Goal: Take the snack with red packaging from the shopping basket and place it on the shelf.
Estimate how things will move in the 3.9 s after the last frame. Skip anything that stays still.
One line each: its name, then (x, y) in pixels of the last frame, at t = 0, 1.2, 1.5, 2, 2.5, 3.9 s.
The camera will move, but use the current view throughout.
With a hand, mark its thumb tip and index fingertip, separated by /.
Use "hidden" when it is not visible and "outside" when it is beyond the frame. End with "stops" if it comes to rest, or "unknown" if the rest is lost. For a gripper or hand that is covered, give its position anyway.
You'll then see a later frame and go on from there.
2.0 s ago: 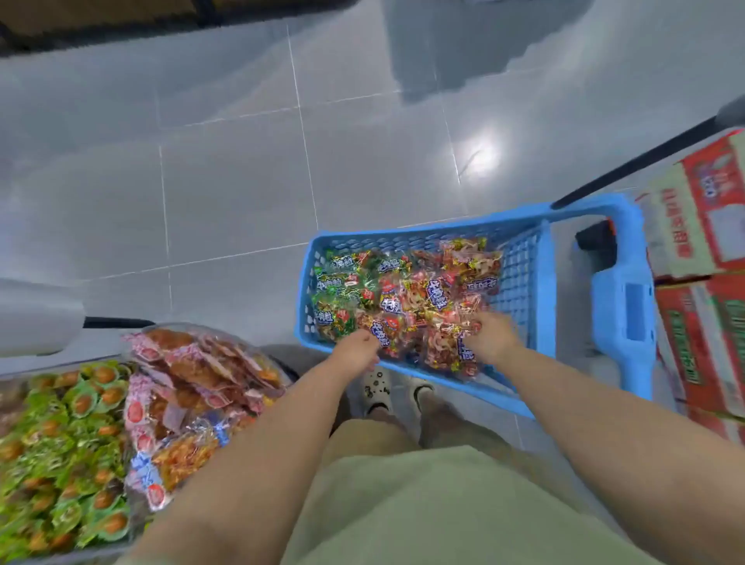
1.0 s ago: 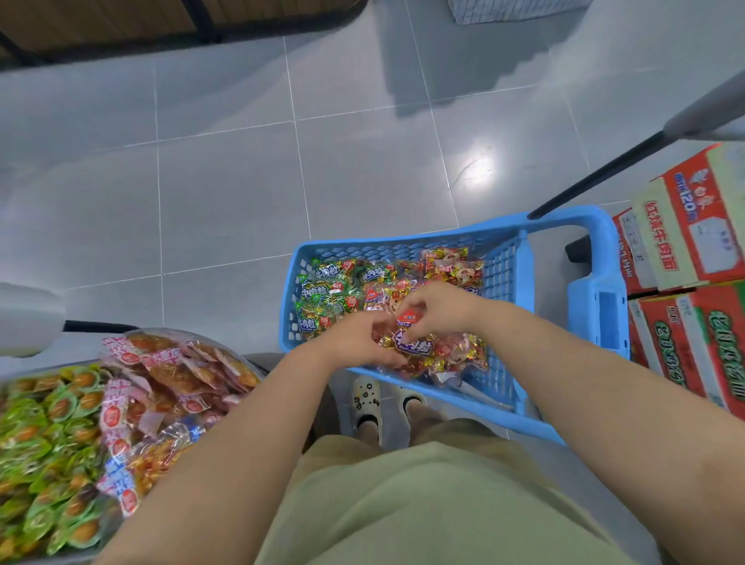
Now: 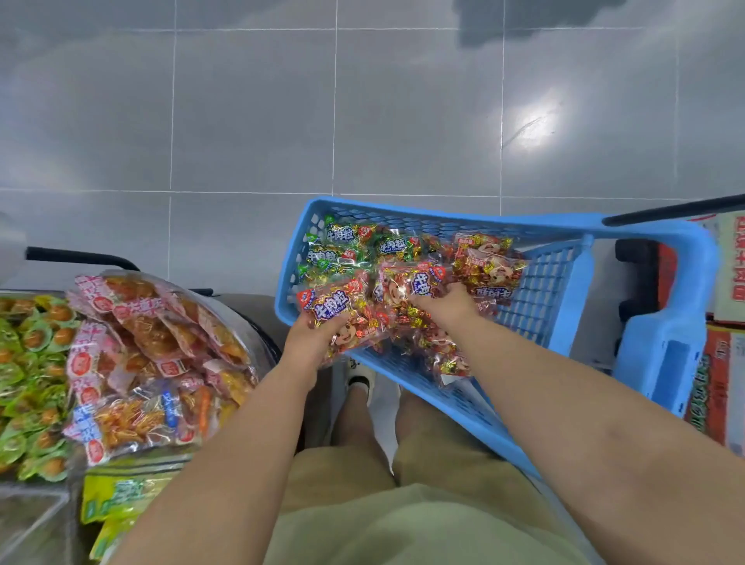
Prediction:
red beef snack packet: (343, 312) outside outside outside outside outside
red beef snack packet: (410, 291) outside outside outside outside outside
left hand: (347, 312)/(335, 306) outside outside outside outside outside
right hand: (408, 293)/(447, 288) outside outside outside outside outside

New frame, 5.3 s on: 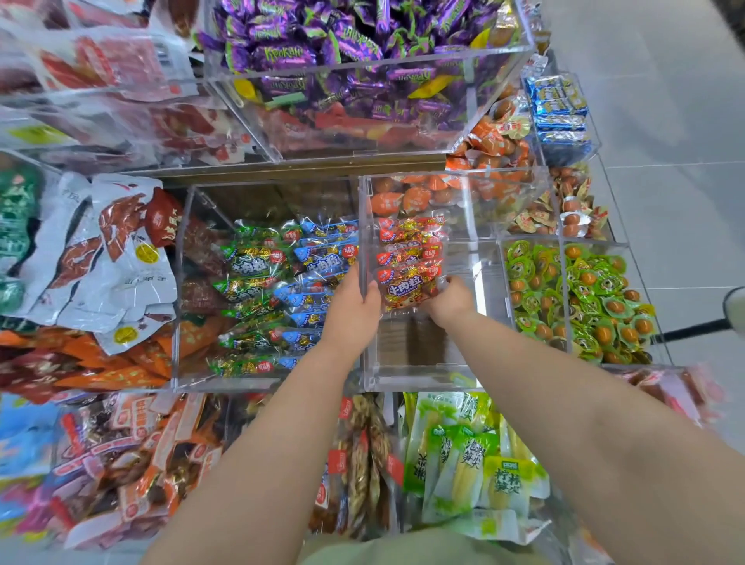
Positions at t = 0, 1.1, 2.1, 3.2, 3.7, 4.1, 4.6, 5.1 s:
red beef snack packet: hidden outside outside outside outside outside outside (514, 494)
left hand: (372, 277)/(373, 260) outside outside outside outside outside outside outside/(523, 506)
right hand: (416, 299)/(442, 285) outside outside outside outside outside outside outside

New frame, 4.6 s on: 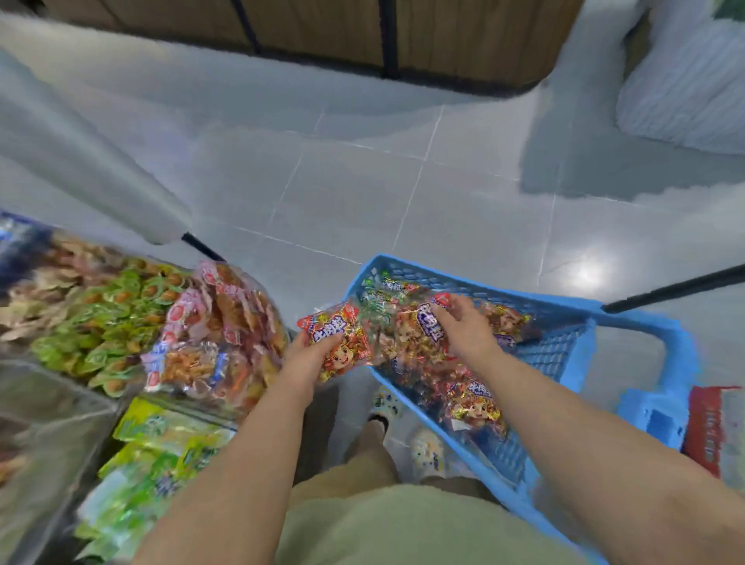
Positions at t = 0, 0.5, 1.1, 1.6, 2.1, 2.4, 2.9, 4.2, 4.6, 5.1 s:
red beef snack packet: (338, 338) (148, 492) outside outside outside outside outside outside outside outside
red beef snack packet: (423, 326) (244, 431) outside outside outside (12, 471) (18, 458) (4, 460) stops
left hand: (343, 335)/(332, 326) (124, 510)/(101, 510) outside outside outside outside outside outside outside outside
right hand: (431, 304)/(437, 297) (237, 454)/(238, 406) outside outside (20, 481)/outside outside/(30, 465) (15, 481)/(39, 429) (2, 509)/(7, 464) outside/(8, 455) outside

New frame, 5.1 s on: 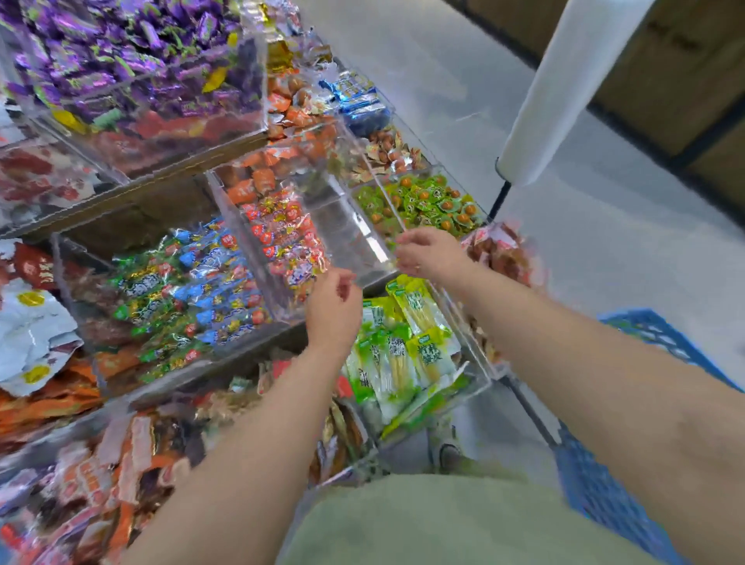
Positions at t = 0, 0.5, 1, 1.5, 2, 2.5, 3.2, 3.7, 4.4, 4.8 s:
red beef snack packet: hidden hidden (678, 414) (678, 414) (681, 408) (641, 389) (602, 321) (403, 266) (213, 284) (219, 286)
red beef snack packet: hidden hidden (717, 484) (686, 492) (675, 487) (704, 479) (691, 384) (526, 239) (297, 251) (306, 279)
left hand: (352, 287)/(357, 279) (564, 377)/(564, 382) (654, 416)/(649, 418) (611, 406)/(619, 402) (652, 412)/(642, 402) (653, 402)/(626, 374) (614, 332)/(601, 320) (405, 262)/(389, 257) (204, 268)/(189, 290) (208, 270)/(199, 298)
right hand: (397, 252)/(395, 245) (648, 400)/(644, 400) (712, 479)/(719, 486) (693, 499)/(704, 512) (664, 478)/(724, 516) (694, 463)/outside (694, 376)/(713, 389) (517, 250)/(527, 228) (304, 263)/(318, 225) (318, 291)/(328, 276)

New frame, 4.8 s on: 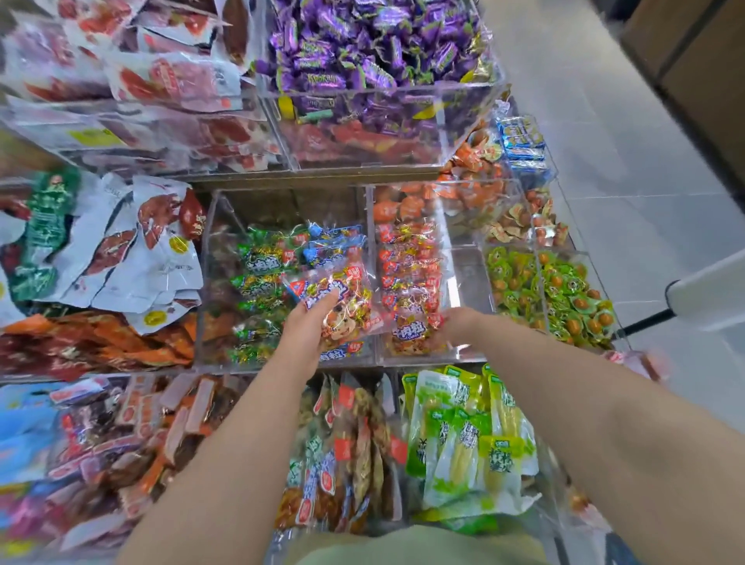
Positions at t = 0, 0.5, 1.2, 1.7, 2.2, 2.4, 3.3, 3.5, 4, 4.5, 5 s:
red beef snack packet: (338, 303) (347, 302) (430, 269) (469, 252) (454, 246) (461, 239) (452, 240) (450, 243) (451, 245) (450, 243) (463, 243)
left hand: (338, 287)/(310, 298) (347, 288)/(337, 296) (421, 242)/(403, 247) (383, 246)/(365, 241) (372, 245)/(364, 248) stops
right hand: (422, 348)/(435, 332) (425, 348)/(429, 337) (447, 277)/(450, 253) (482, 257)/(481, 244) (459, 243)/(467, 243) (458, 240)/(458, 243) (463, 229)/(455, 220) (455, 241)/(453, 223) (460, 237)/(455, 223) (451, 240)/(456, 233) (457, 257)/(459, 247)

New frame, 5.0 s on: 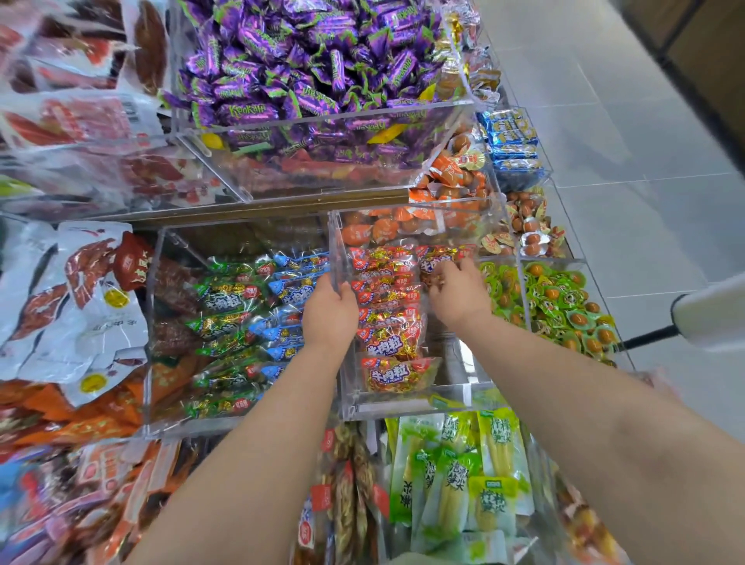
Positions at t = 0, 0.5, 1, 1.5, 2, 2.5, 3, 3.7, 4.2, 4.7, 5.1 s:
red beef snack packet: hidden hidden outside outside outside outside outside outside outside (592, 532) (346, 375)
red beef snack packet: hidden hidden hidden outside outside outside outside outside outside outside (500, 404)
left hand: (340, 279)/(335, 280) (457, 384)/(467, 377) outside outside outside outside outside outside outside (625, 537)/(571, 497) (351, 371)/(309, 354)
right hand: (437, 282)/(438, 269) (523, 387)/(513, 375) outside outside outside outside outside outside outside outside (508, 424)/(518, 398)

